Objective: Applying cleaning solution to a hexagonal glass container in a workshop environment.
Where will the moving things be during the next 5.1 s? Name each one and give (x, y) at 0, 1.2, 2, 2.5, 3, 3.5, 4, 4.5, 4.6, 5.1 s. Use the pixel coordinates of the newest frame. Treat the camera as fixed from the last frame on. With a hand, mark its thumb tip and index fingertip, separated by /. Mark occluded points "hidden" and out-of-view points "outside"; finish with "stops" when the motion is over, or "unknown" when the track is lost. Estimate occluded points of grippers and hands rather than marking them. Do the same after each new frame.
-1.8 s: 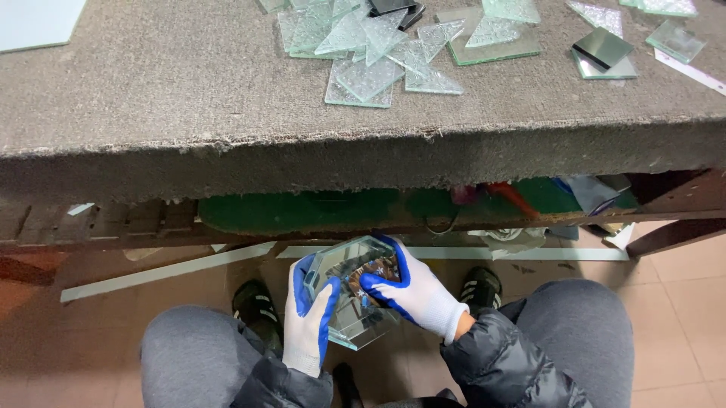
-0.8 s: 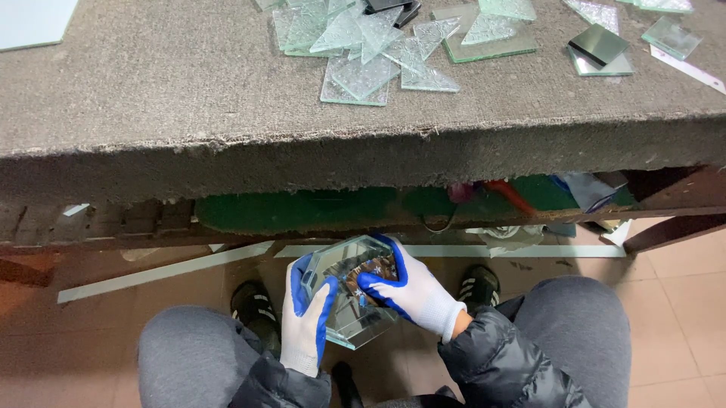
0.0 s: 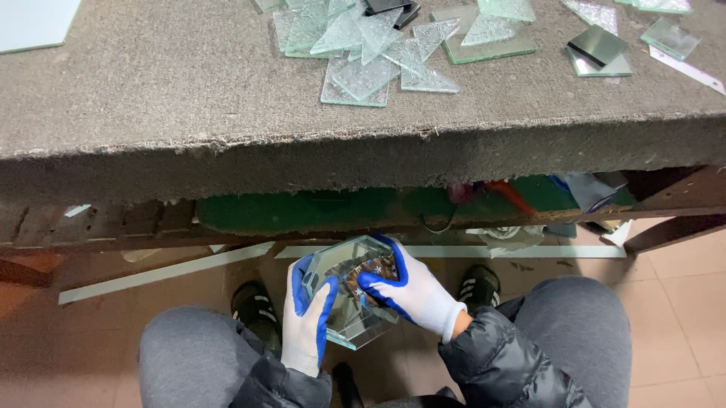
faceted clear glass container: (352, 292) (355, 291) (352, 292) (367, 299) (376, 313) (373, 301) (351, 289) (359, 299) (363, 305) (353, 296)
crumpled patterned cleaning rag: (371, 272) (377, 256) (356, 273) (394, 255) (382, 269) (395, 250) (352, 302) (372, 262) (345, 278) (363, 250)
left hand: (326, 280)/(310, 256) (328, 278)/(319, 257) (338, 282)/(322, 264) (362, 292)/(339, 268) (396, 328)/(379, 288) (379, 306)/(360, 265) (328, 277)/(318, 265) (337, 278)/(329, 265) (345, 281)/(333, 262) (334, 278)/(324, 261)
right hand: (361, 276)/(368, 241) (375, 254)/(371, 242) (358, 269)/(357, 265) (392, 242)/(386, 241) (368, 259)/(370, 269) (400, 235)/(394, 213) (357, 301)/(345, 281) (387, 248)/(379, 228) (381, 252)/(375, 231) (363, 259)/(366, 233)

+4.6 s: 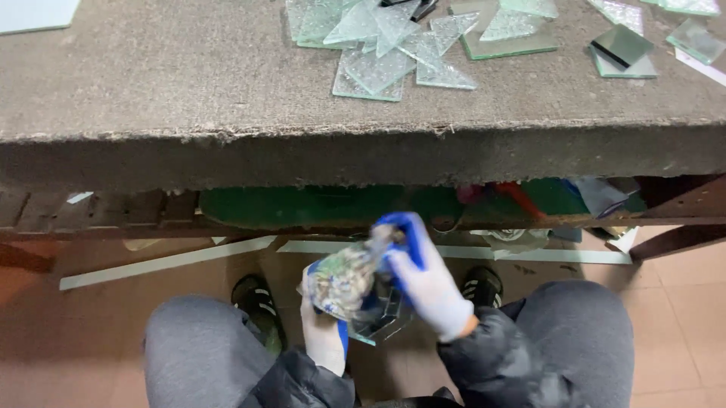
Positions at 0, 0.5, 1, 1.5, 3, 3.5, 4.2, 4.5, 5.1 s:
faceted clear glass container: (365, 303) (355, 293) (351, 291) (370, 304) (356, 298) stops
crumpled patterned cleaning rag: (348, 275) (367, 248) (357, 282) (387, 244) (387, 248) (387, 254) stops
left hand: (347, 278)/(335, 258) (337, 274)/(326, 257) (340, 281)/(321, 259) (347, 282)/(340, 257) (339, 288)/(317, 261) (339, 287)/(314, 262) (337, 288)/(310, 264) (336, 287)/(310, 264) (335, 287)/(305, 268)
right hand: (386, 250)/(380, 228) (367, 256)/(370, 230) (367, 275)/(364, 254) (394, 238)/(384, 236) (393, 245)/(386, 231) (392, 245)/(386, 234) stops

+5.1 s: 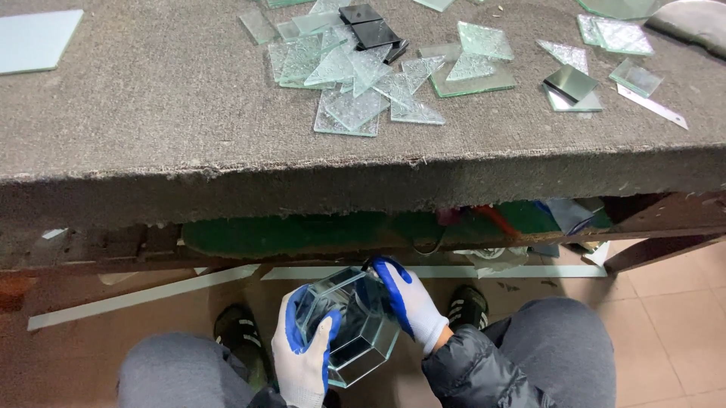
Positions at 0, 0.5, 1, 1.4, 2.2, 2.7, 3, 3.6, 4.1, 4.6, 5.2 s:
faceted clear glass container: (348, 326) (348, 327) (348, 327) (349, 327) (351, 319) (341, 318) (338, 320) (339, 318) (336, 317) (336, 318) (341, 322)
crumpled patterned cleaning rag: (372, 282) (373, 283) (372, 285) (371, 285) (398, 248) (351, 287) (346, 289) (353, 287) (335, 324) (353, 285) (358, 282)
left hand: (325, 314)/(294, 295) (327, 313)/(302, 289) (327, 312)/(300, 290) (327, 312)/(295, 293) (323, 304)/(309, 288) (313, 304)/(304, 292) (309, 304)/(302, 293) (311, 303)/(301, 294) (314, 304)/(306, 294) (311, 305)/(294, 294) (319, 306)/(304, 294)
right hand: (380, 266)/(371, 263) (382, 266)/(371, 262) (380, 266)/(369, 267) (379, 266)/(369, 267) (407, 243)/(397, 264) (351, 284)/(353, 274) (345, 292)/(347, 282) (348, 288)/(352, 274) (336, 311)/(339, 288) (346, 286)/(351, 288) (352, 281)/(355, 280)

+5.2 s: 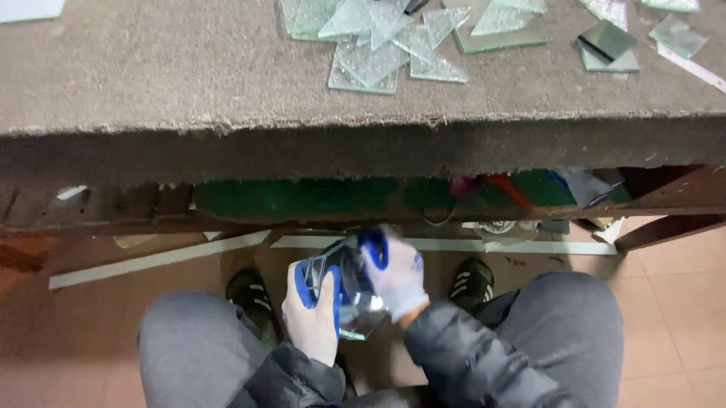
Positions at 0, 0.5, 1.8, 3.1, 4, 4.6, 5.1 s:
faceted clear glass container: (349, 288) (346, 282) (341, 283) (359, 292) (360, 292) stops
crumpled patterned cleaning rag: (368, 249) (368, 246) (371, 250) (393, 238) stops
left hand: (328, 271)/(314, 260) (325, 269)/(311, 260) (319, 273)/(298, 256) (325, 276)/(322, 255) (321, 276)/(320, 256) (325, 274)/(327, 259) (327, 271)/(329, 260)
right hand: (361, 249)/(364, 248) (359, 244)/(367, 249) (363, 249)/(368, 243) (383, 249)/(366, 230) (375, 253)/(371, 231) (376, 253)/(372, 234) (379, 248)/(378, 241)

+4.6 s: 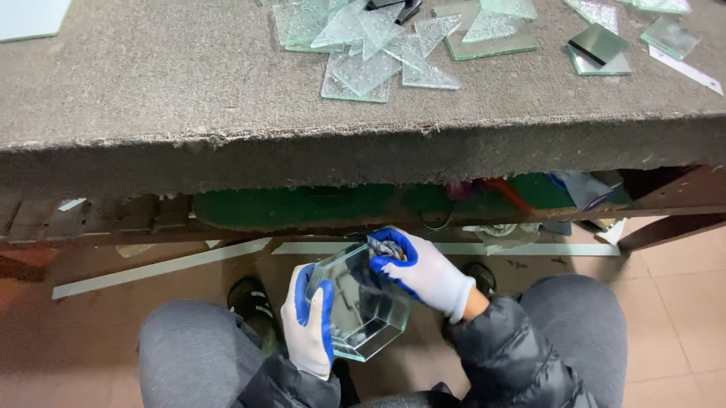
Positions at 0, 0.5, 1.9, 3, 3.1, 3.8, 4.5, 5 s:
crumpled patterned cleaning rag: (385, 248) (384, 245) (384, 247) (379, 256) (380, 255) (387, 243) (378, 245) (355, 260)
left hand: (321, 282)/(323, 267) (323, 280)/(325, 268) (312, 279)/(308, 263) (311, 277)/(313, 262) (315, 276)/(326, 264) (340, 279)/(326, 258) (362, 298)/(342, 260) (362, 309)/(347, 267)
right hand: (371, 261)/(367, 241) (374, 256)/(374, 248) (375, 249)/(370, 238) (371, 280)/(364, 238) (369, 278)/(364, 237) (380, 251)/(373, 232) (399, 240)/(382, 230) (363, 272)/(363, 258)

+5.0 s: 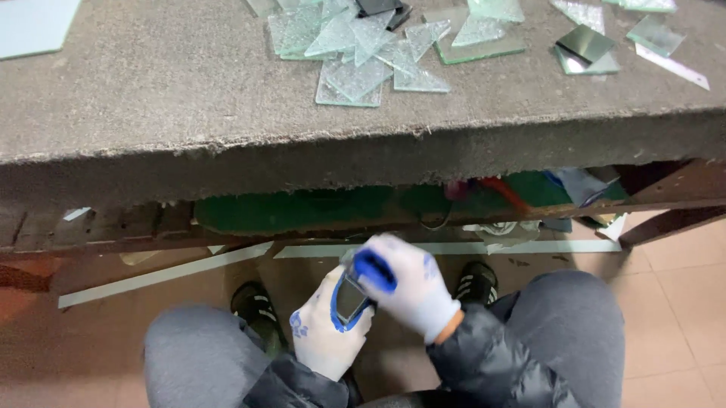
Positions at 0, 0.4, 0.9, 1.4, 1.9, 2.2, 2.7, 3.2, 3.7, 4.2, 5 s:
faceted clear glass container: (352, 298) (357, 291) (364, 290) (360, 293) (344, 287) (343, 296) (342, 298) (342, 303) (349, 305) (349, 304) (341, 299)
crumpled patterned cleaning rag: (356, 262) (376, 247) (385, 245) (384, 243) (382, 244) (378, 244) (374, 249) (371, 255) (367, 246) (370, 240) (368, 251)
left hand: (364, 311)/(348, 270) (363, 306)/(347, 268) (370, 310)/(350, 269) (368, 312)/(345, 269) (324, 289)/(304, 260) (313, 276)/(316, 257) (310, 273)/(319, 257) (311, 276)/(327, 263) (320, 277)/(335, 264) (320, 275)/(332, 264) (310, 269)/(329, 256)
right hand: (364, 274)/(363, 260) (373, 253)/(381, 255) (385, 244)/(384, 244) (390, 244)/(393, 252) (379, 274)/(369, 254) (381, 244)/(389, 263) (387, 266)/(372, 237) (382, 269)/(352, 242) (375, 256)/(358, 239) (378, 280)/(368, 248) (378, 268)/(360, 238)

